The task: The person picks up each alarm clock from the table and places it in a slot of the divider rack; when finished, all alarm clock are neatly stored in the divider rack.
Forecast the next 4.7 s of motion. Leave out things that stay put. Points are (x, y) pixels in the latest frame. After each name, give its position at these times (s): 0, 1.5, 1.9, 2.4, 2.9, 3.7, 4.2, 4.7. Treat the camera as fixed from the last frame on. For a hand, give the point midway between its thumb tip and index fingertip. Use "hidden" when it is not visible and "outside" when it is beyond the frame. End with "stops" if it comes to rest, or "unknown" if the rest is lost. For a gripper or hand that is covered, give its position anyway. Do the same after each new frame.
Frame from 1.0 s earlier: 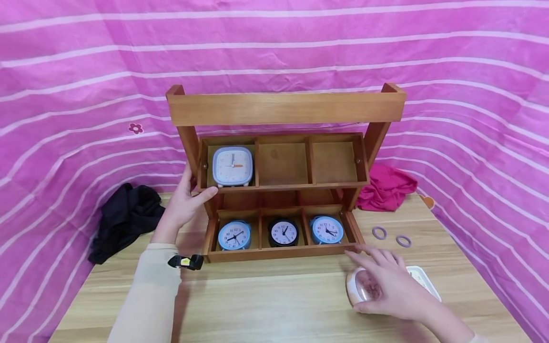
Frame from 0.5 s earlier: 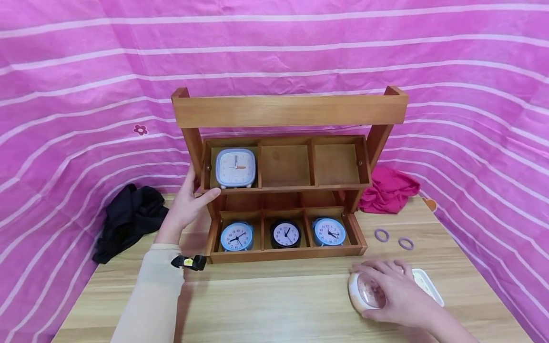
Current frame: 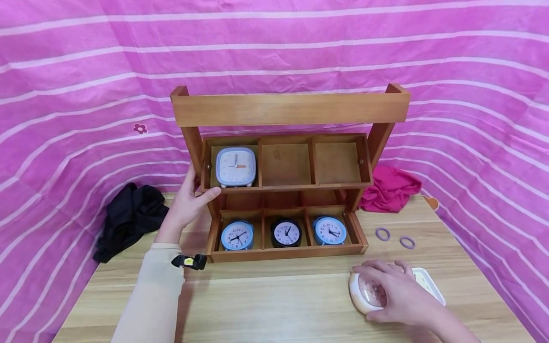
rounded peach and white alarm clock: (370, 292) (338, 193) (319, 175) (298, 165) (287, 163) (283, 166) stops
right hand: (357, 297) (325, 196) (307, 178) (285, 167) (274, 165) (270, 167) (271, 168) (287, 172)

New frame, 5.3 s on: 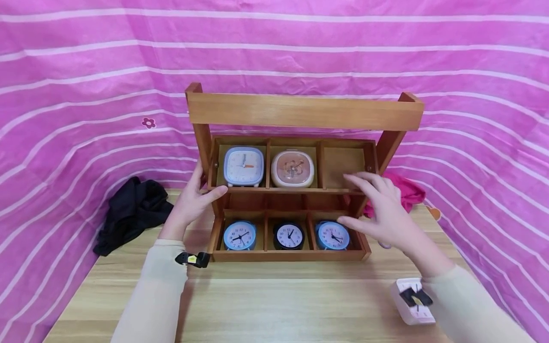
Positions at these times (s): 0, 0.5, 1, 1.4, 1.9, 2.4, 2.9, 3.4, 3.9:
square pale pink alarm clock: (417, 301) (417, 301) (417, 301) (413, 297) (409, 294) (401, 251) (392, 206) (358, 176) (344, 167)
right hand: (340, 201) (369, 249) (394, 297) (396, 304) (394, 294) (390, 253) (385, 206) (348, 175) (332, 164)

